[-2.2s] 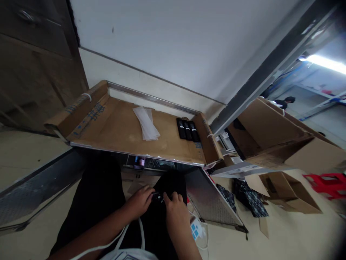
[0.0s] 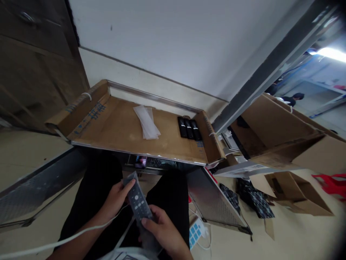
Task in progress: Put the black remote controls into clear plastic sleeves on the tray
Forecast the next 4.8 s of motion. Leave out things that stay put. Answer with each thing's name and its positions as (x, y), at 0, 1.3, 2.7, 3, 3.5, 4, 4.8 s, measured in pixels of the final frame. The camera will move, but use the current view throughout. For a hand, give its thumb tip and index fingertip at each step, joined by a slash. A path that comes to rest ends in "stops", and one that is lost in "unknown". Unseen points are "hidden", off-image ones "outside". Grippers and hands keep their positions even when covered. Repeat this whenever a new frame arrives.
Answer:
black remote control: (141, 207) (139, 200) (103, 106) (116, 106) (111, 106) stops
clear plastic sleeve: (142, 212) (141, 206) (100, 108) (114, 108) (107, 110) stops
black remote control: (182, 127) (182, 127) (182, 127) (182, 127) (182, 127) (182, 125) (170, 118)
right hand: (141, 219)/(141, 213) (143, 226)/(144, 224) (155, 205)/(148, 204) (157, 200)/(148, 202) (161, 190)/(157, 191) (178, 128)/(183, 127) (172, 125)/(176, 122)

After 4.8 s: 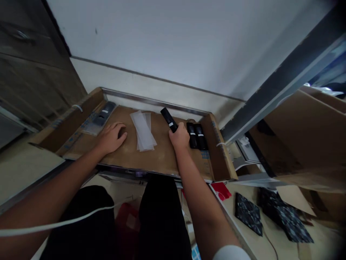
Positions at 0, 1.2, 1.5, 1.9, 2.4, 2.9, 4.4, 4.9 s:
black remote control: (171, 123) (166, 121) (162, 114) (166, 114) (167, 114) (167, 113) (161, 129) (161, 141)
clear plastic sleeve: (143, 130) (143, 130) (143, 130) (145, 128) (144, 128) (143, 128) (126, 119) (127, 119)
left hand: (127, 132)/(127, 127) (124, 142)/(124, 137) (129, 142)/(127, 136) (152, 141)/(149, 132) (153, 147)/(148, 138) (148, 143)/(147, 140) (141, 130)/(141, 129) (143, 130)/(142, 130)
right hand: (173, 131)/(177, 128) (167, 127)/(171, 124) (162, 119)/(164, 120) (164, 120)/(167, 122) (165, 119)/(168, 122) (165, 119)/(168, 122) (157, 130)/(160, 132) (157, 142)/(158, 144)

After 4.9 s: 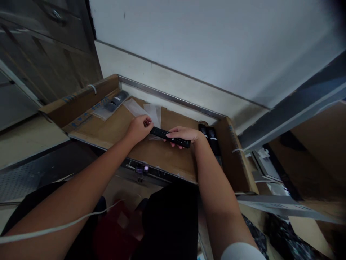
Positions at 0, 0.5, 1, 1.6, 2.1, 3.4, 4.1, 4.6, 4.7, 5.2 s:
black remote control: (170, 137) (172, 135) (172, 134) (169, 135) (167, 134) (162, 127) (156, 119) (142, 122) (140, 123) (135, 125)
clear plastic sleeve: (136, 110) (136, 110) (137, 110) (137, 110) (141, 110) (138, 112) (145, 111) (136, 118) (134, 119) (132, 124)
left hand: (152, 124)/(151, 124) (152, 125)/(154, 122) (151, 129)/(155, 123) (152, 127)/(156, 123) (153, 127)/(157, 123) (153, 125)/(155, 122) (154, 126)/(156, 122) (150, 135)/(150, 133) (150, 135)/(149, 134) (152, 138)/(151, 136)
right hand: (166, 137)/(165, 141) (168, 135)/(166, 137) (167, 134)/(165, 134) (161, 132)/(158, 120) (159, 130)/(161, 125) (159, 126)/(160, 121) (163, 117)/(164, 118) (154, 132)/(156, 126) (155, 131)/(154, 125) (153, 133)/(152, 128)

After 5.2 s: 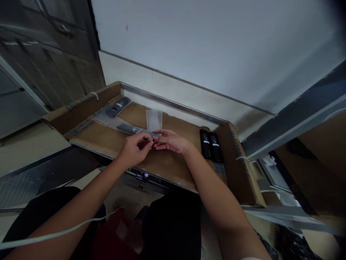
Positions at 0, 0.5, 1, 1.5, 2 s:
black remote control: (135, 131) (130, 131) (138, 129) (125, 125) (120, 113)
clear plastic sleeve: (132, 130) (134, 132) (144, 132) (132, 127) (120, 122)
left hand: (152, 144)/(151, 143) (156, 149)/(157, 150) (137, 122)/(141, 131) (130, 122)/(128, 121) (131, 108)/(122, 106)
right hand: (153, 139)/(152, 134) (149, 139)/(155, 137) (153, 135)/(160, 133) (159, 139)/(160, 128) (167, 130)/(167, 126)

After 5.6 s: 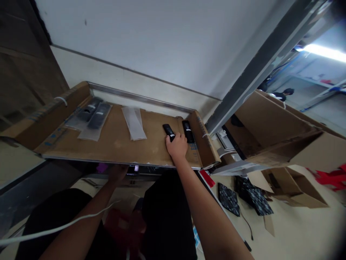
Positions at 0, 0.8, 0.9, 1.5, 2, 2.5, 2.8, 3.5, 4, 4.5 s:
left hand: (128, 163)/(126, 162) (110, 167)/(110, 170) (110, 168)/(109, 171) (113, 164)/(111, 170) (114, 164)/(112, 166) (112, 164)/(112, 168) (114, 165)/(113, 167) (115, 167)/(113, 172) (116, 170)/(113, 171) (115, 164)/(111, 178)

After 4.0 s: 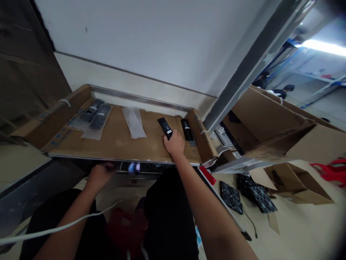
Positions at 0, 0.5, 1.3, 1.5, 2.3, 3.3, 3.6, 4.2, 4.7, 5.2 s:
left hand: (118, 168)/(115, 170) (117, 162)/(113, 176) (114, 168)/(118, 171) (113, 170)/(117, 171) (113, 171)/(117, 172) (114, 168)/(118, 169) (112, 170)/(116, 171) (112, 170)/(116, 172) (114, 169)/(116, 171) (120, 173)/(127, 166)

